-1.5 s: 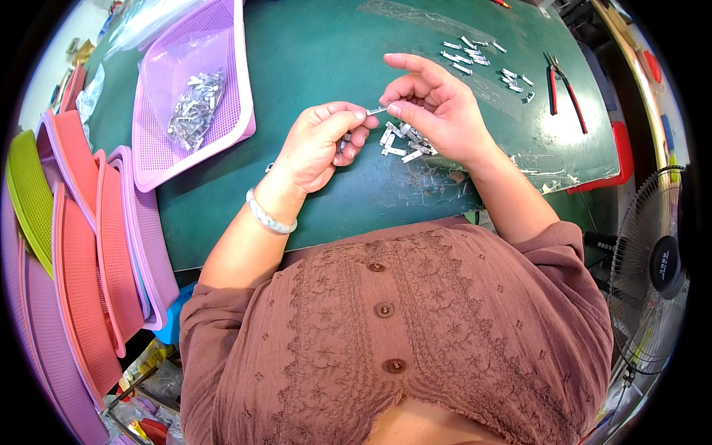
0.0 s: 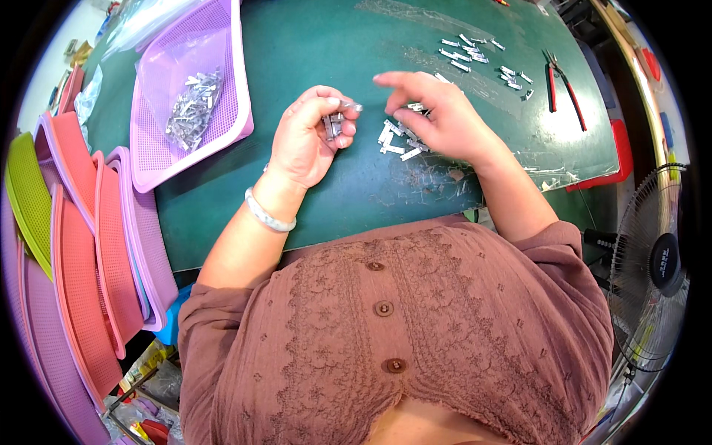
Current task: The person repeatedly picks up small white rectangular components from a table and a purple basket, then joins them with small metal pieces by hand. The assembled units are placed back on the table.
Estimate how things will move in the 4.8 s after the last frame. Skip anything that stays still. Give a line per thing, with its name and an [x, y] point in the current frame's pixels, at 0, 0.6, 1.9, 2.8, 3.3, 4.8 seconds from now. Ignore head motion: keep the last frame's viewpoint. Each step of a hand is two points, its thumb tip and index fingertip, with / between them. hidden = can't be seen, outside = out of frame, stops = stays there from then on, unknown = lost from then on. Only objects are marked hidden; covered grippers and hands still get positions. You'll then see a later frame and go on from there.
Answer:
handful of small metal pieces: [333, 126] [333, 128] hidden [335, 142] [339, 142] [319, 120]
small silver-white metal strip: hidden hidden [376, 117] [444, 84] [473, 71] [473, 71]
left hand: [332, 98]/[342, 101] [338, 111]/[348, 94] [365, 116]/[369, 118] [351, 110]/[359, 114] [356, 111]/[364, 113] [343, 110]/[346, 107]
right hand: [401, 112]/[380, 81] [386, 135]/[367, 103] [391, 119]/[376, 77] [443, 83]/[429, 60] [404, 96]/[385, 72] [376, 109]/[350, 82]

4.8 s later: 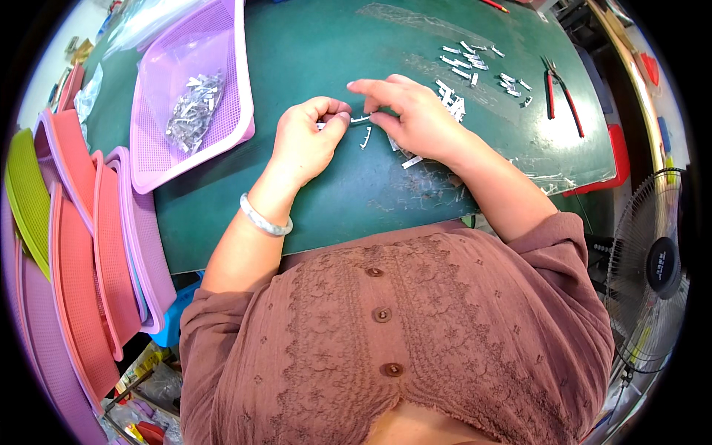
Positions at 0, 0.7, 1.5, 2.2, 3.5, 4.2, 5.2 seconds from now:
handful of small metal pieces: [320, 125] [321, 125] [322, 124] [325, 124] [327, 128] [320, 130] [344, 155]
small silver-white metal strip: [359, 119] [366, 109] [364, 106] [365, 109] [364, 111] [329, 117] hidden
left hand: [345, 115]/[348, 113] [354, 112]/[358, 113] [354, 113]/[357, 109] [356, 117]/[356, 109] [359, 121]/[354, 106] [320, 97]/[327, 101] [358, 117]/[368, 138]
right hand: [377, 115]/[353, 87] [382, 109]/[369, 67] [385, 110]/[373, 60] [384, 115]/[373, 58] [383, 117]/[369, 65] [379, 126]/[355, 102] [381, 114]/[362, 74]

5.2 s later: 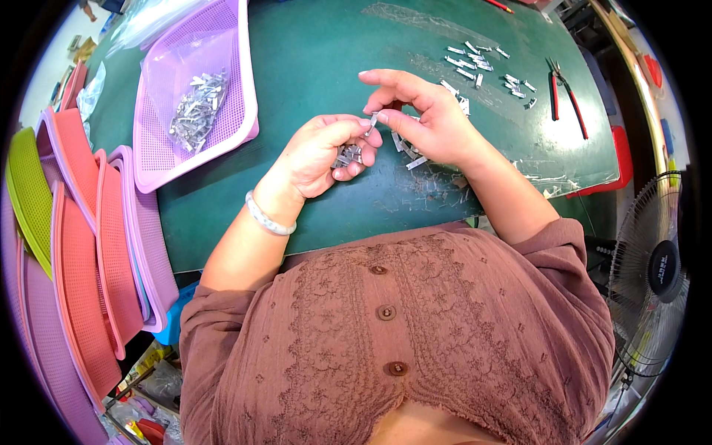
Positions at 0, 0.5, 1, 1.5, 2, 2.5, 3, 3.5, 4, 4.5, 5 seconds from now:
handful of small metal pieces: [348, 156] [342, 149] [340, 148] [342, 143] [348, 144] [348, 144] [351, 141] [328, 132] [349, 143] [353, 145] [347, 142]
small silver-white metal strip: [372, 123] [371, 113] [372, 112] [372, 110] [374, 109] [372, 109] [373, 111] [333, 112] hidden hidden hidden
small silver-white metal strip: hidden hidden hidden hidden hidden hidden hidden hidden [386, 121] [377, 113] [374, 112]
left hand: [362, 117]/[373, 138] [350, 107]/[367, 131] [353, 107]/[364, 129] [357, 110]/[364, 125] [364, 115]/[366, 122] [363, 116]/[365, 120] [363, 116]/[363, 116] [323, 98]/[328, 109] [361, 111]/[367, 118] [365, 114]/[373, 122] [357, 108]/[371, 118]
right hand: [386, 114]/[366, 74] [388, 106]/[378, 66] [388, 105]/[375, 67] [388, 109]/[375, 66] [387, 110]/[376, 67] [388, 109]/[377, 67] [388, 113]/[375, 66] [401, 123]/[375, 106] [397, 110]/[378, 73] [391, 109]/[377, 74] [390, 106]/[379, 71]

